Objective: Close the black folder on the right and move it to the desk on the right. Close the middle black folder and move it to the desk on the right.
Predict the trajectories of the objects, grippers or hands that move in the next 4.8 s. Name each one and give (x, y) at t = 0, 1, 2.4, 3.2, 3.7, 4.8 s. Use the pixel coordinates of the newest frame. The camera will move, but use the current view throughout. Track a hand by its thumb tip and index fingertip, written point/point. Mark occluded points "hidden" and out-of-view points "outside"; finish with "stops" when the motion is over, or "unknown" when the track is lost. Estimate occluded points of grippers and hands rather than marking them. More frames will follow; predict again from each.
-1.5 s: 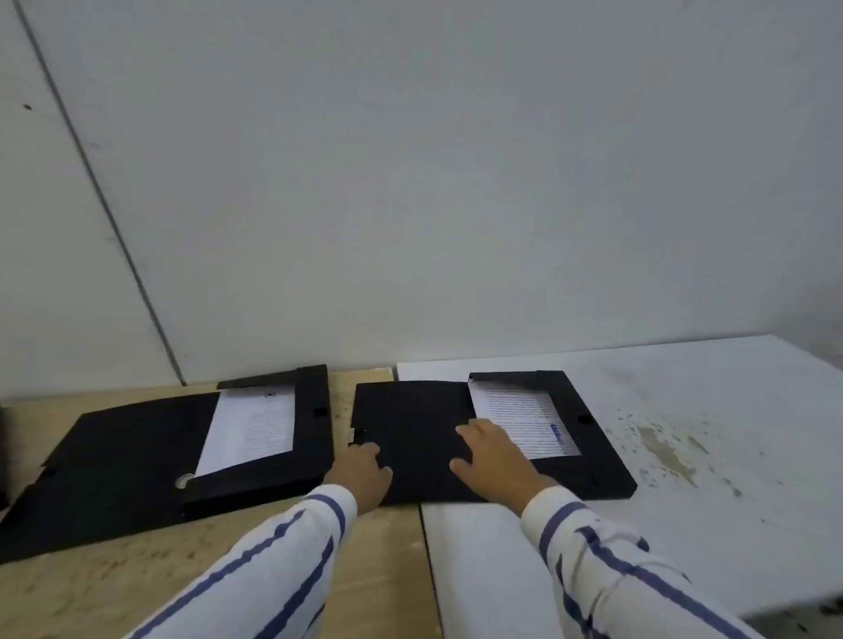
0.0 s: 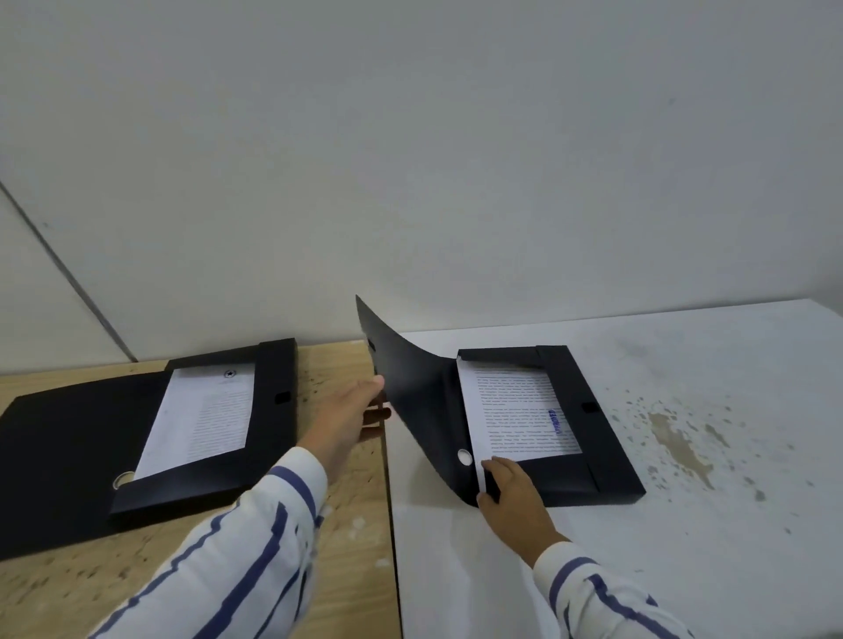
black box folder with white label: (514, 422) (535, 423) (605, 393) (606, 384) (604, 348) (604, 348)
left hand: (379, 375)/(392, 386) (529, 438)/(492, 410) (619, 395)/(570, 372) (644, 377)/(597, 358) (568, 394)/(536, 377) (125, 598)/(97, 581)
right hand: (478, 490)/(482, 461) (613, 427)/(608, 399) (694, 391)/(691, 384) (699, 369)/(706, 354) (587, 389)/(575, 372) (173, 562)/(161, 531)

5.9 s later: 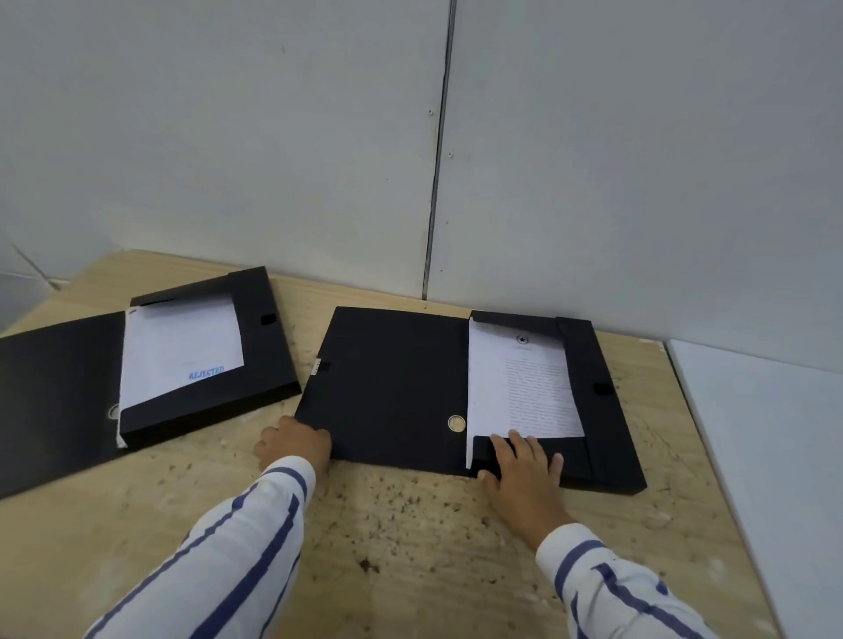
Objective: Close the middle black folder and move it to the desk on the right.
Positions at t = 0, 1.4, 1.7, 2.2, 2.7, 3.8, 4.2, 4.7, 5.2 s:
black box folder with white label: (487, 395) (531, 385) (529, 400) (521, 401) (524, 400) (734, 433) (833, 452) outside outside
left hand: (313, 433)/(288, 432) (546, 384)/(513, 362) (540, 402)/(515, 375) (534, 410)/(512, 378) (513, 416)/(485, 416) (754, 460)/(710, 436) outside/(821, 455) outside/(830, 453) outside/(815, 448)
right hand: (483, 463)/(495, 429) (647, 386)/(612, 395) (632, 399)/(626, 382) (590, 412)/(607, 388) (613, 439)/(617, 417) outside outside outside outside

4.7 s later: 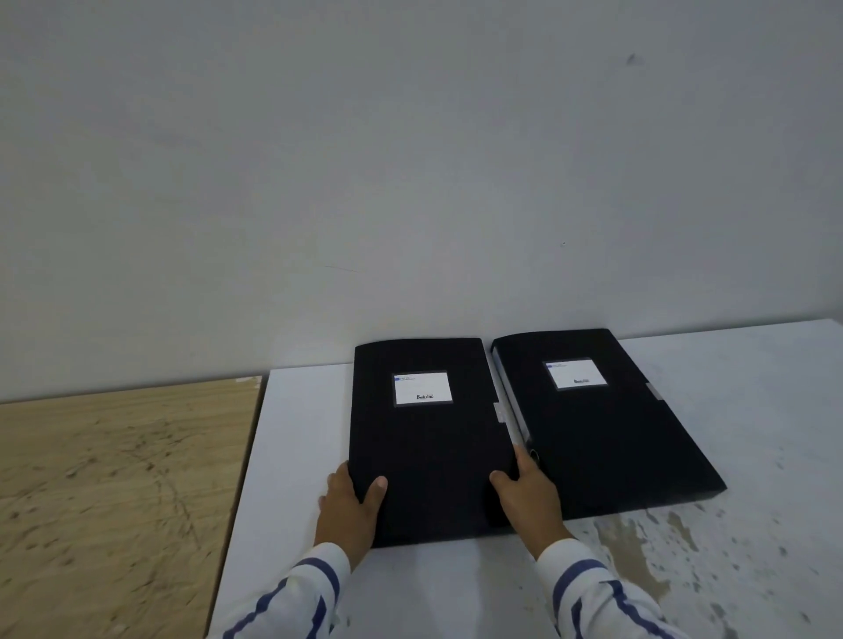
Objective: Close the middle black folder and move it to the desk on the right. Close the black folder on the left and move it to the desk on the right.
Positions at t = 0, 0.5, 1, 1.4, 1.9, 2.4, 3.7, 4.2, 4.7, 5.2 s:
left hand: (384, 473)/(360, 463) (389, 472)/(356, 459) (345, 480)/(308, 454) (152, 557)/(134, 520) outside outside outside outside outside outside
right hand: (493, 471)/(503, 445) (496, 467)/(515, 437) (401, 490)/(414, 450) (169, 577)/(186, 521) outside outside outside outside outside outside

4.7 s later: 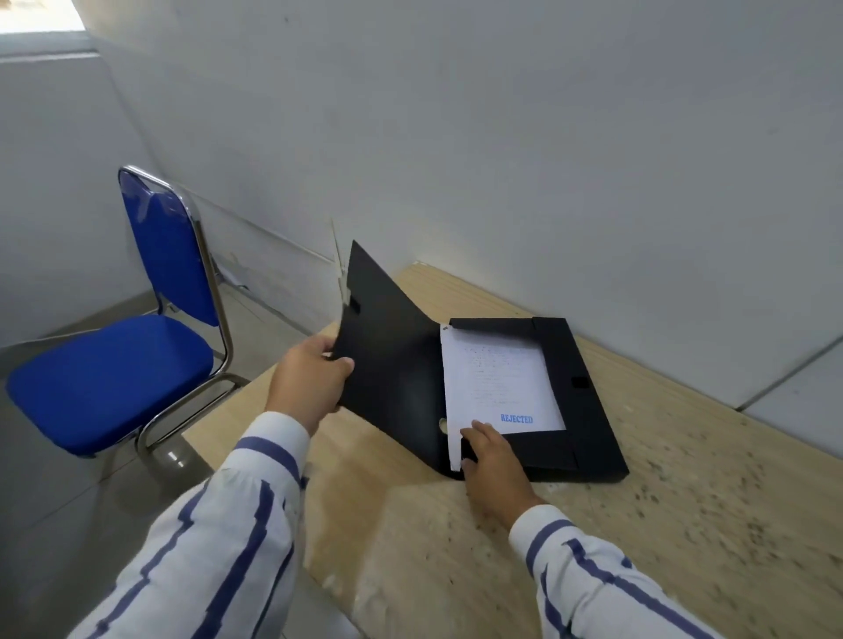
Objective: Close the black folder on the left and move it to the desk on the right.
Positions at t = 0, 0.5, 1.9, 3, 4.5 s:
black box folder with white label: (487, 389) (491, 373) (492, 414) (738, 553) outside
left hand: (349, 353)/(347, 341) (569, 375)/(540, 360) (511, 420)/(480, 398) outside/(828, 560) outside
right hand: (465, 453)/(463, 422) (594, 366)/(567, 364) (598, 437)/(611, 414) outside outside

